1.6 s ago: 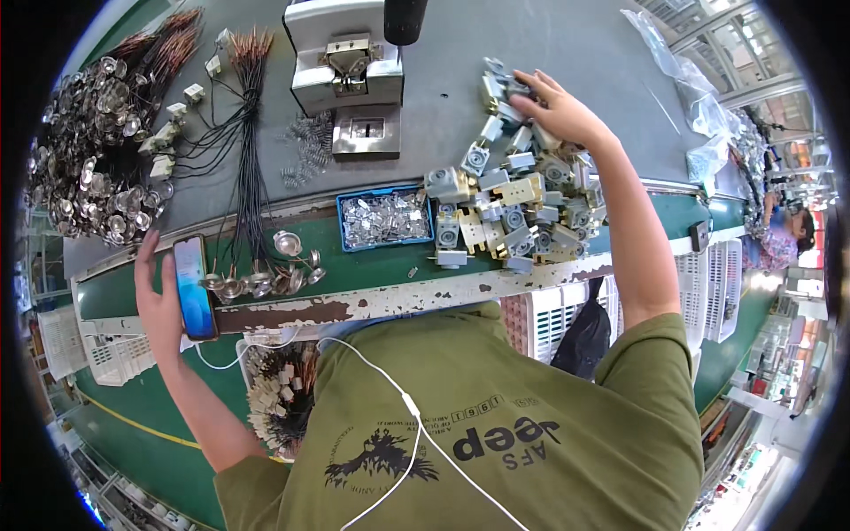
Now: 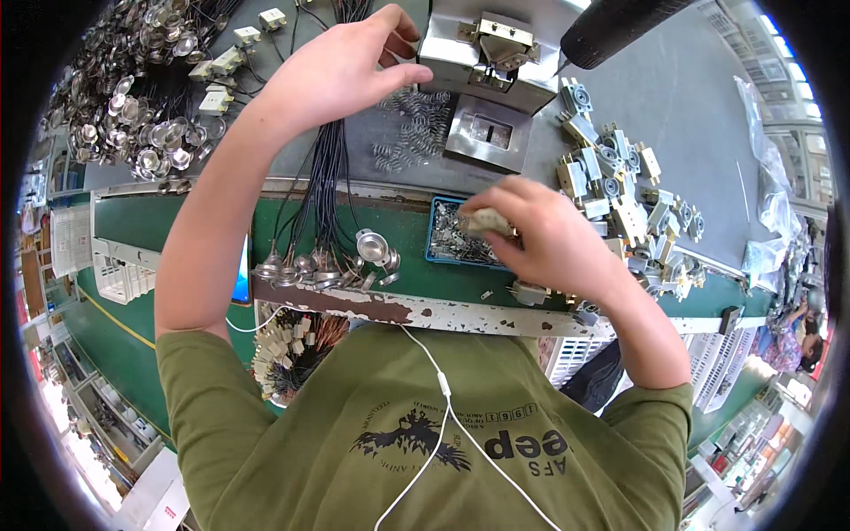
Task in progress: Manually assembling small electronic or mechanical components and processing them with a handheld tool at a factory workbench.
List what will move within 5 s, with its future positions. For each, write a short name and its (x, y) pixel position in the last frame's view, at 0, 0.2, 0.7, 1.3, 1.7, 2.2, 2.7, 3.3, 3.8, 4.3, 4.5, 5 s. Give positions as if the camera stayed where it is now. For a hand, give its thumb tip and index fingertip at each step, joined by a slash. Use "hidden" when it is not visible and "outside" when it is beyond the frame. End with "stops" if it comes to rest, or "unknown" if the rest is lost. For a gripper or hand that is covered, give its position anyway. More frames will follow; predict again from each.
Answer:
grey and cream thermostat body: (486, 222) (476, 232) (476, 232) (476, 232) (471, 228) (546, 188) (548, 145) (484, 134) stops
metal capsule with black capillary wire: (372, 247) (372, 247) (372, 247) (372, 247) (372, 247) (372, 247) (372, 247) (372, 247) (372, 247) (448, 207) (475, 228) (493, 171)
left hand: (424, 72)/(399, 44) (428, 70)/(399, 41) (428, 52)/(413, 17) (380, 87)/(372, 63) (366, 119)/(364, 101) (379, 113)/(384, 95) (371, 93)/(380, 77) (373, 66)/(376, 43) (372, 93)/(375, 78) (349, 81)/(353, 68) (358, 77)/(361, 63) (431, 110)/(439, 96)
right hand: (495, 237)/(474, 212) (506, 218)/(499, 186) (661, 15)/(643, 2) (645, 22)/(633, 8) (496, 247)/(476, 218) (553, 213)/(559, 127) (554, 175)/(572, 109) (498, 153)/(489, 131) (444, 218)/(408, 192) (447, 225)/(440, 200) (467, 236)/(467, 222) (508, 194)/(491, 165)

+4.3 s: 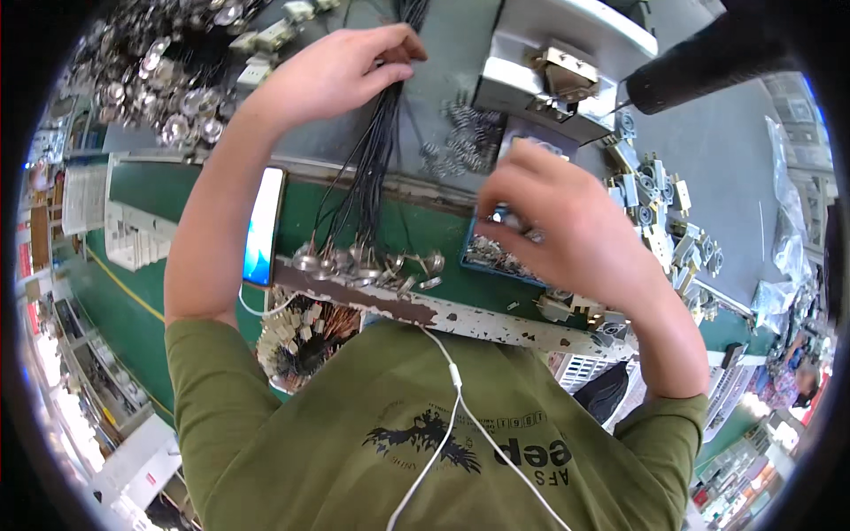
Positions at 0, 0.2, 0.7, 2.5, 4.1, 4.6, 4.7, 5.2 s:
metal capsule with black capillary wire: (502, 216) (519, 239) (549, 186) (568, 186) (507, 223) (515, 225) (517, 226) (520, 218)
left hand: (407, 71)/(411, 58) (417, 68)/(420, 55) (494, 115)/(503, 103) (497, 182)/(501, 167) (490, 237)/(497, 216) (489, 234)/(514, 211) (490, 233)/(516, 210) (498, 227)/(517, 199)
right hand: (494, 232)/(493, 207) (508, 246)/(511, 232) (554, 210)/(542, 178) (560, 202)/(568, 150) unknown

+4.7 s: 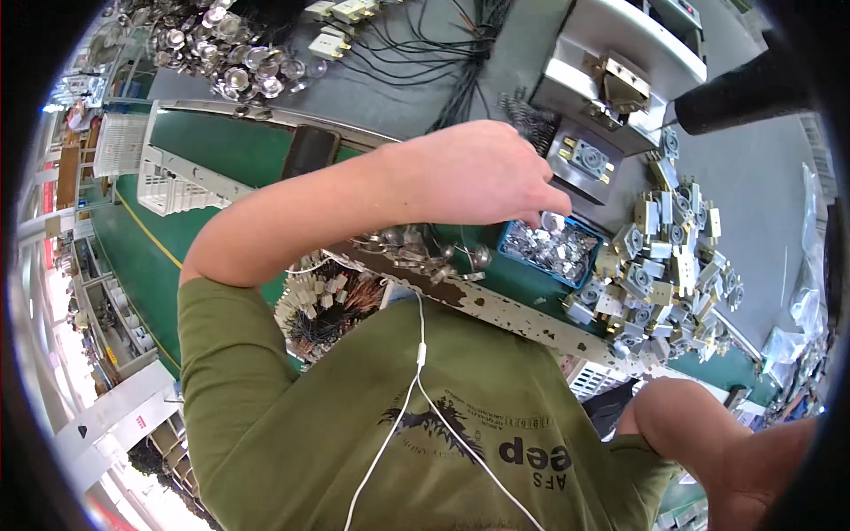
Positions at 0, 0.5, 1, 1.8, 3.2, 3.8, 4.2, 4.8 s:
black electric screwdriver: (746, 90) (746, 90) (746, 90) (765, 174) (752, 64) (762, 79) (757, 69) (751, 86)
metal capsule with black capillary wire: (552, 220) (554, 211) (588, 160) stops
left hand: (526, 225)/(553, 207) (534, 219)/(556, 195) (572, 169)/(585, 147) (566, 165)/(583, 147) (564, 167)/(587, 150) (558, 161)/(591, 149) (554, 156)/(583, 148) (562, 163)/(583, 149)

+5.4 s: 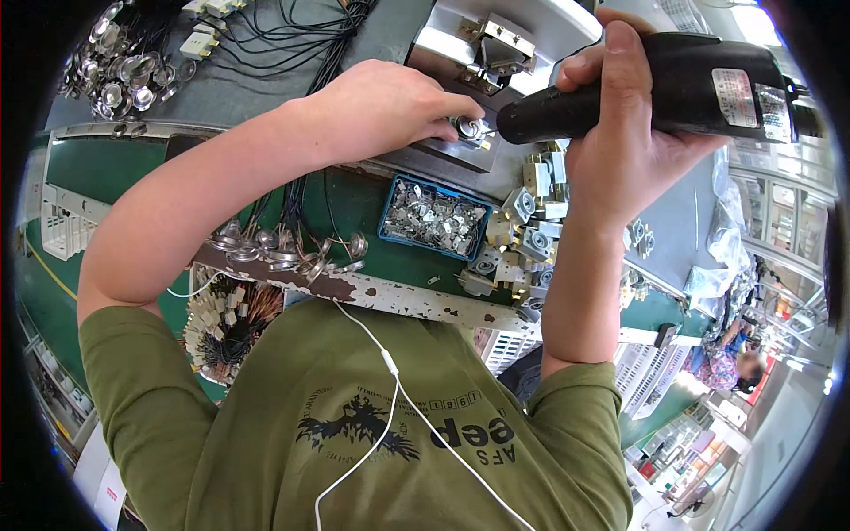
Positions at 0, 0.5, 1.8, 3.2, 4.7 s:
black electric screwdriver: (661, 88) (650, 87) (684, 72) (664, 69) (589, 38)
left hand: (444, 136)/(466, 115) (446, 135)/(470, 115) (427, 221)/(440, 209) (434, 139)/(433, 126) (440, 137)/(435, 109)
right hand: (621, 39)/(632, 30) (620, 36)/(626, 31) (709, 19)/(742, 43) outside outside

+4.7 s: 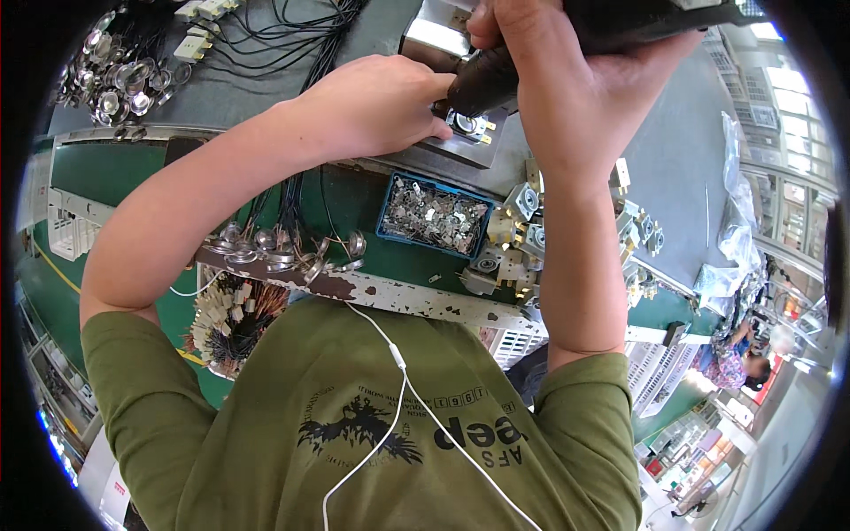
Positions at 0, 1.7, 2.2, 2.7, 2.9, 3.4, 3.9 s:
black electric screwdriver: (591, 27) (596, 2) stops
grey and cream thermostat body: hidden (588, 98) (489, 137) (455, 115) stops
metal capsule with black capillary wire: (355, 244) (355, 244) (355, 244) (355, 244) (362, 242) (381, 237) (467, 173)
left hand: (439, 133)/(434, 104) (351, 79)/(355, 59) (352, 72)/(359, 54) (314, 67)/(325, 46) (286, 182)/(304, 172) (289, 210)/(302, 208) (347, 129)/(351, 116)
right hand: outside (592, 112)/(599, 90) (495, 163)/(500, 125) (458, 157)/(452, 132) (344, 218)/(350, 189) (365, 207)/(358, 202) (459, 192)/(443, 149)

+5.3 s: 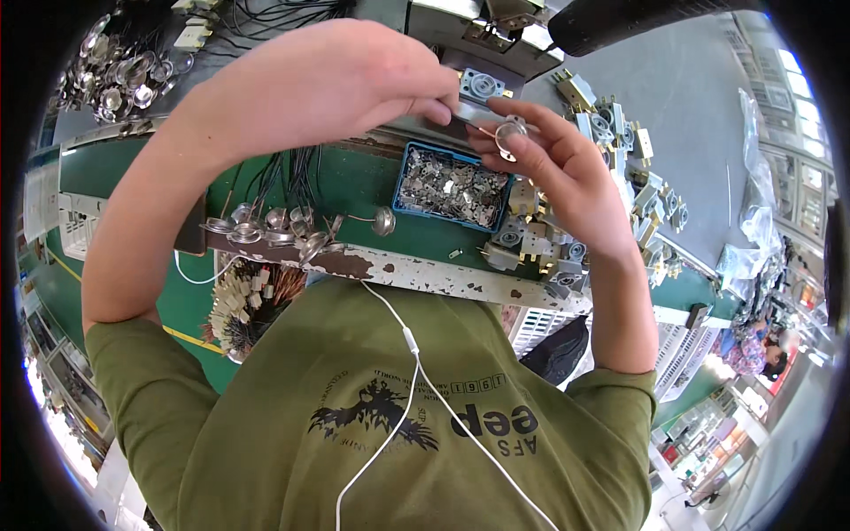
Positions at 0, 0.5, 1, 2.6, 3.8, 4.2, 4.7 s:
black electric screwdriver: (637, 13) (637, 13) (637, 13) (694, 32) outside (685, 51) (646, 24)
metal capsule with black capillary wire: (510, 138) (513, 107) (478, 107) (481, 89) stops
left hand: (425, 114)/(426, 102) (427, 101)/(421, 89) (404, 94)/(416, 91) (457, 100)/(474, 76) (457, 99)/(482, 82) (462, 99)/(479, 77) (458, 98)/(479, 77)
right hand: (509, 136)/(486, 105) (516, 118)/(500, 96) (483, 105)/(464, 92) unknown

